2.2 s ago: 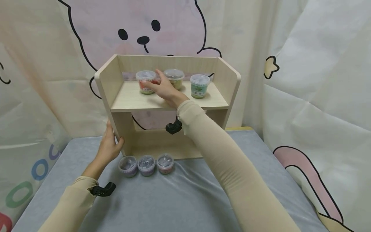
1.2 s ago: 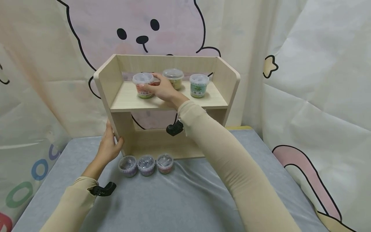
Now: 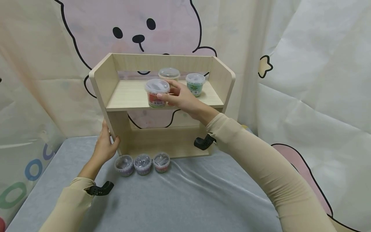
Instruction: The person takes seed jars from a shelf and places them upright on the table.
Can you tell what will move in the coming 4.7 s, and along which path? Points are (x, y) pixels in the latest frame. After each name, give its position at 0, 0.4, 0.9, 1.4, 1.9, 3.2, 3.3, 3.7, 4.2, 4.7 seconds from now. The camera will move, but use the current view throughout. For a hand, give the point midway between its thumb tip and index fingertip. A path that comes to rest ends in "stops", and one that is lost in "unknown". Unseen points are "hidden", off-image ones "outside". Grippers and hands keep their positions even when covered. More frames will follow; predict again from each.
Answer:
clear seed jar with red label: (157, 93) (162, 101) (165, 114) (171, 128) (176, 138) (180, 159) stops
right hand: (161, 87) (166, 95) (170, 111) (176, 126) (180, 136) (183, 158) (183, 159) (183, 159) (188, 150) (188, 141)

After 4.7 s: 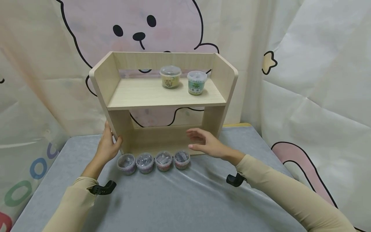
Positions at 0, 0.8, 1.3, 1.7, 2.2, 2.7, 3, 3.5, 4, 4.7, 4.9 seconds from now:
clear seed jar with yellow label: (170, 77) (170, 77) (170, 77) (170, 77) (170, 77) (166, 80) (166, 82) (170, 83) (183, 95) (197, 115) (198, 123)
right hand: (190, 140) (180, 97) (175, 76) (178, 68) (175, 69) (171, 73) (171, 74) (176, 75) (190, 87) (206, 110) (206, 117)

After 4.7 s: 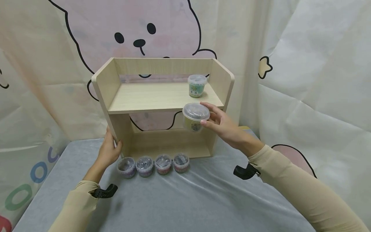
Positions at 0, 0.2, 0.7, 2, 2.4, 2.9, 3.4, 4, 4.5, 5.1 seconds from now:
clear seed jar with yellow label: (195, 117) (197, 124) (199, 139) (198, 159) stops
right hand: (204, 112) (204, 119) (206, 135) (203, 157) (204, 158) (205, 153) (206, 142) (204, 129) (206, 114) (208, 91)

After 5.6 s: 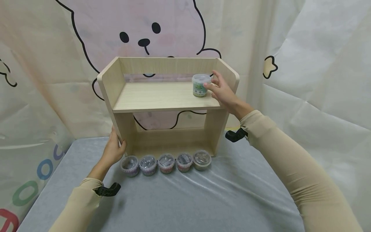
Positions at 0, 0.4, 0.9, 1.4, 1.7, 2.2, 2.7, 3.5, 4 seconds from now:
clear seed jar with green label: (201, 86) (201, 85) (201, 85) (202, 85) (201, 87) (202, 90) (204, 93) (207, 102) (210, 111)
right hand: (211, 76) (208, 76) (205, 79) (206, 77) (205, 79) (207, 83) (209, 86) (212, 95) (216, 105)

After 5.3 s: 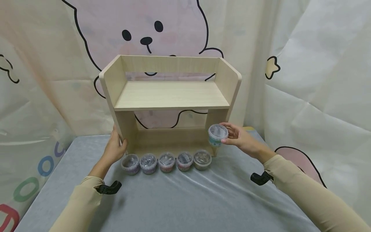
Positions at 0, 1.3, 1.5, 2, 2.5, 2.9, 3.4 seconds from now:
clear seed jar with green label: (218, 135) (221, 155) (221, 157) (220, 159) stops
right hand: (223, 133) (227, 153) (227, 155) (225, 157) (226, 157) (227, 152) (231, 148)

